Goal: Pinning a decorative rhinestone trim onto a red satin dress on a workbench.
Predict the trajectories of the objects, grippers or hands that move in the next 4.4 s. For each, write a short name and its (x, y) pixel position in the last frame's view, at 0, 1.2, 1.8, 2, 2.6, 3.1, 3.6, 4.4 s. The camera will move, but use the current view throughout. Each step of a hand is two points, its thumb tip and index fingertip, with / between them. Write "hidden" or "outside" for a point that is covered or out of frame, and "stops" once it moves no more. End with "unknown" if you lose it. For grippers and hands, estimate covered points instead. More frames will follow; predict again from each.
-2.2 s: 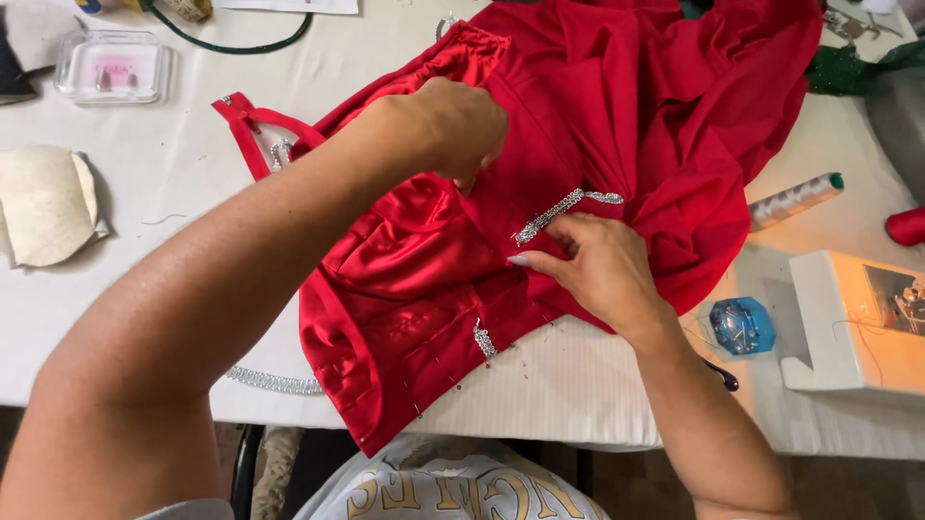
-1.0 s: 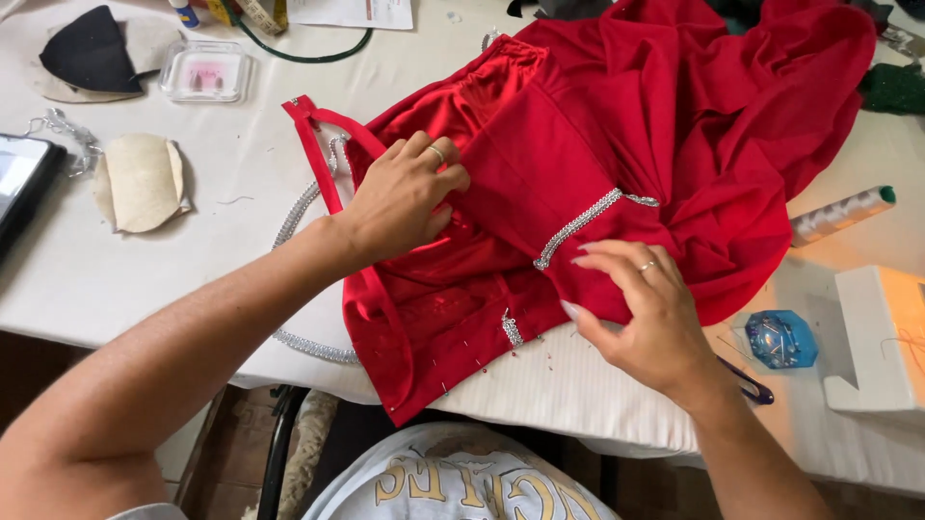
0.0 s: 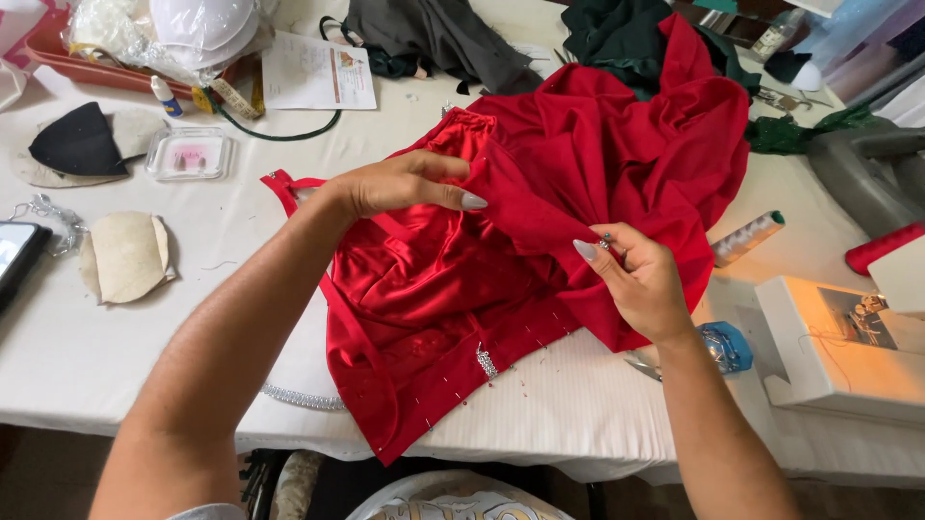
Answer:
red satin dress with rhinestone trim: (528, 231) (534, 237) (522, 236) (515, 232) (509, 244) stops
left hand: (478, 205)/(500, 195) (503, 265)/(488, 263) (508, 282)/(510, 270) (509, 269)/(515, 260) (494, 271)/(505, 275) (486, 271)/(499, 278) (485, 271)/(501, 279) (491, 272)/(507, 277)
right hand: (594, 251)/(588, 237) (535, 369)/(532, 329) (517, 346)/(510, 318) (526, 360)/(516, 328) (533, 349)/(525, 333) (736, 325)/(735, 325) (731, 363)/(736, 367) (728, 364)/(729, 358)

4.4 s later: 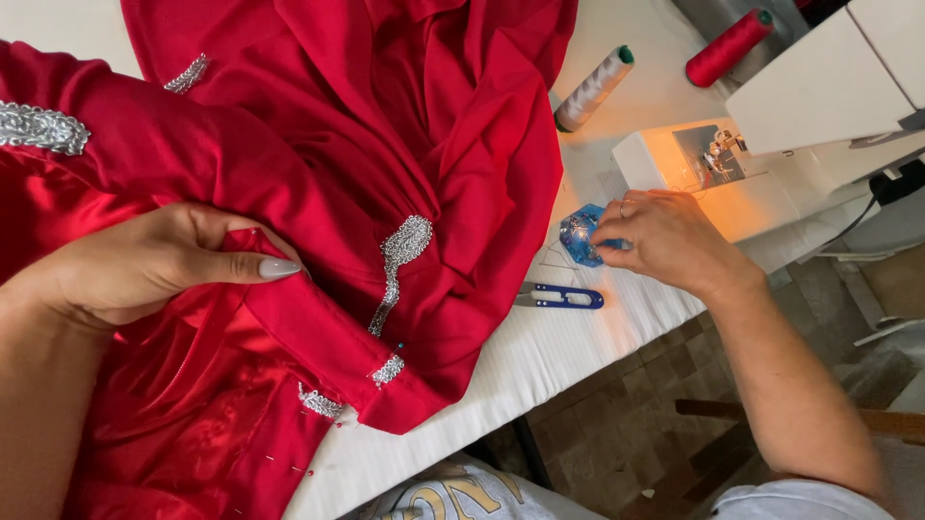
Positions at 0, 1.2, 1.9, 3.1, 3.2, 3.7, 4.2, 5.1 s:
red satin dress with rhinestone trim: (289, 224) (284, 227) (286, 265) (294, 279) (294, 280) (285, 237) (259, 225) (261, 226)
straight sewing pin: hidden (605, 229) hidden hidden hidden (532, 387) (375, 275) (332, 307)
left hand: (271, 276)/(305, 268) (276, 275)/(309, 271) (281, 274)/(299, 273) (286, 272)/(297, 269) (287, 272)/(300, 266) (284, 276)/(300, 262) (277, 289)/(302, 270) (296, 266)/(305, 251)
right hand: (597, 253)/(597, 245) (614, 238)/(613, 228) (492, 379)/(499, 379) (479, 440)/(476, 417) (472, 442)/(475, 424) (545, 401)/(546, 391) (392, 277)/(402, 255) (350, 291)/(349, 297)

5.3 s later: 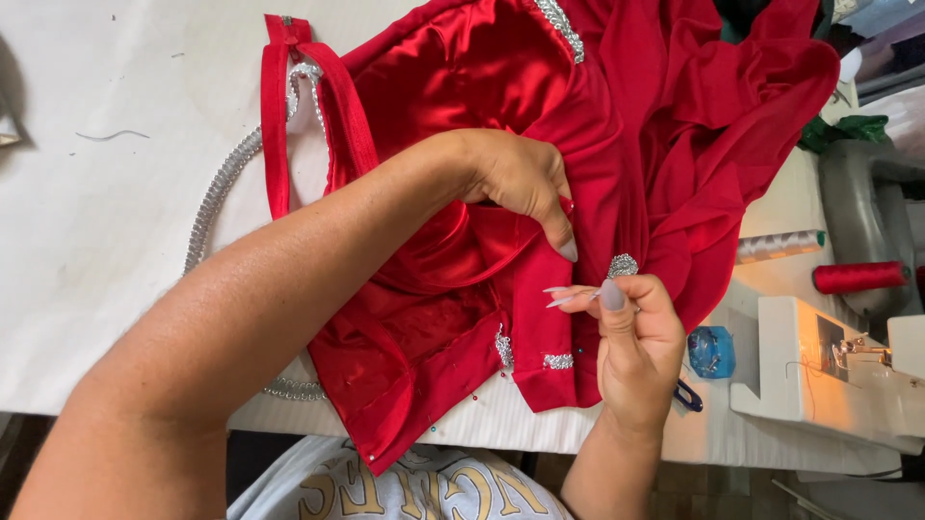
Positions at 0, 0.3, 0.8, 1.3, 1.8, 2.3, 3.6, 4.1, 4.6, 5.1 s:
straight sewing pin: (584, 292) (583, 275) (578, 281) (553, 295) (555, 306) (631, 280) (550, 271) (554, 267) (556, 266) hidden
left hand: (574, 248)/(576, 231) (569, 252)/(579, 232) (567, 247)/(580, 237) (532, 203)/(569, 209) (547, 247)/(537, 242) (535, 248)/(542, 249) (550, 253)/(537, 254) (545, 256)/(543, 254) (546, 259)/(546, 254) (539, 250)/(546, 242)
right hand: (618, 289)/(606, 290) (616, 280)/(609, 286) (610, 279)/(597, 281) (575, 291)/(568, 298) (571, 300)/(563, 301) (654, 275)/(640, 275) (569, 260)/(565, 263) (581, 259)/(573, 264) (579, 258)/(576, 266) (542, 275)/(546, 277)

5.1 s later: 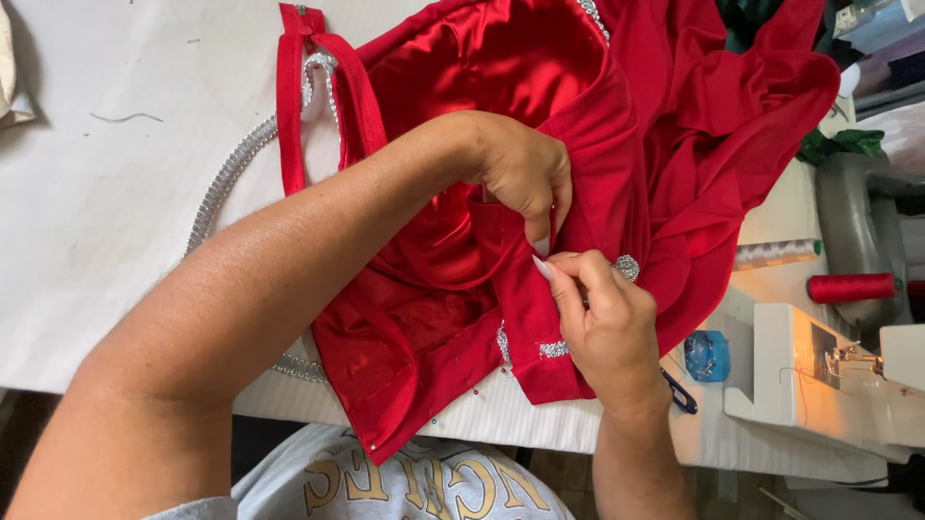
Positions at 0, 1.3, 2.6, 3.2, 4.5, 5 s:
left hand: (542, 245)/(549, 238) (545, 245)/(556, 240) (564, 244)/(576, 255) (555, 235)/(548, 247) (548, 229)/(539, 241) (555, 235)/(550, 246)
right hand: (545, 269)/(548, 271) (550, 250)/(572, 287) (542, 258)/(558, 289) (569, 261)/(568, 279) (563, 253)/(561, 276) (573, 255)/(569, 277)

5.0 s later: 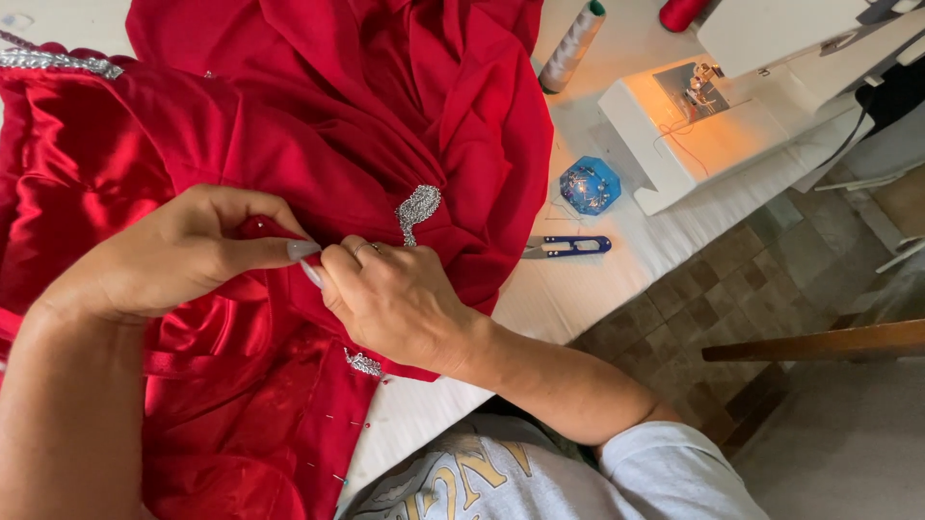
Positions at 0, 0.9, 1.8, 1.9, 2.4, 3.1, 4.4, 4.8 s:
red satin dress with rhinestone trim: (292, 217) (295, 217) (313, 228) (313, 233) (319, 224) stops
left hand: (305, 254)/(314, 265) (308, 265)/(317, 286) (231, 313)/(235, 309) (226, 318)/(235, 313) (251, 308)/(264, 310) stops
right hand: (318, 266)/(344, 280) (381, 269)/(393, 275) (690, 219)/(707, 221) (681, 208)/(691, 207) (600, 177)/(591, 179) (604, 180)/(591, 181) (604, 183)/(594, 183) (604, 191)/(599, 188)

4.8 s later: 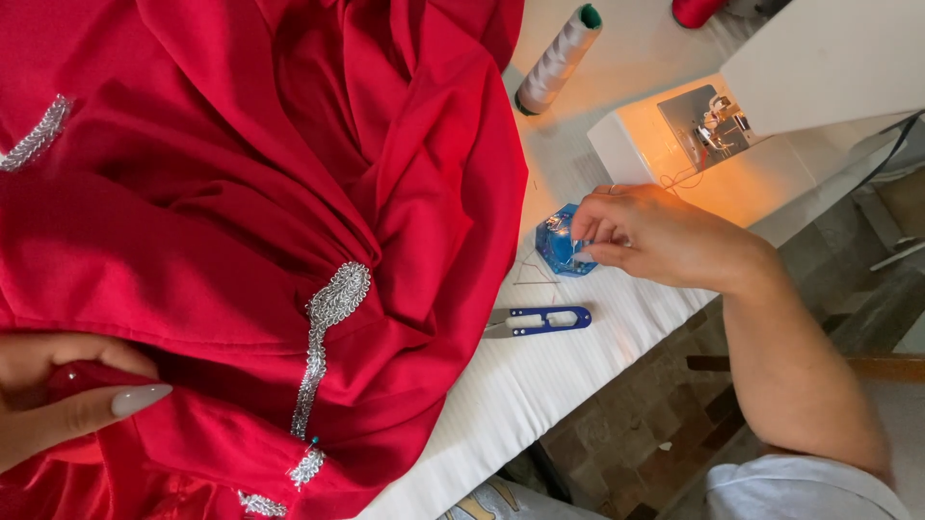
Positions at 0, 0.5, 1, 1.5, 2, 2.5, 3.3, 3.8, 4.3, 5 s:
red satin dress with rhinestone trim: (243, 276) (246, 276) (243, 275) (245, 276) (244, 275) (246, 276) (248, 276) (243, 300) (249, 308) (250, 307)
small bunch of sewing pins: hidden hidden hidden (561, 240) (567, 239) (562, 240) (550, 293) (510, 348) stops
right hand: (589, 253)/(583, 247) (576, 249)/(577, 243) (553, 257)/(545, 252) (570, 245)/(569, 247) (578, 246)/(574, 242) (571, 242)/(560, 236) (576, 284)/(554, 291) (546, 360)/(532, 338) (535, 366)/(529, 351) (535, 363)/(523, 357)

